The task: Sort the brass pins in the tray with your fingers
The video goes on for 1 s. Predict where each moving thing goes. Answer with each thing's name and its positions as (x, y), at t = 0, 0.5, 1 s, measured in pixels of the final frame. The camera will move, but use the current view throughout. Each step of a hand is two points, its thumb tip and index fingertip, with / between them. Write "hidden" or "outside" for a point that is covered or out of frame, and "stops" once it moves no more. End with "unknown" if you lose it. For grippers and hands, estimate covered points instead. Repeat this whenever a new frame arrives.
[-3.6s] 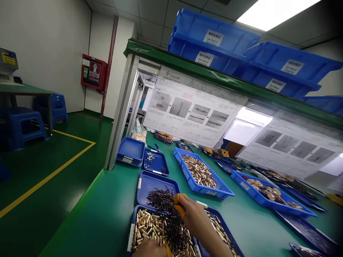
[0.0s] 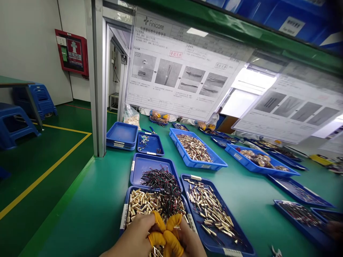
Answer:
brass pin: hidden (166, 233) (188, 217)
left hand: (156, 237)/(162, 239) (163, 235)/(163, 233) (168, 241)/(168, 237)

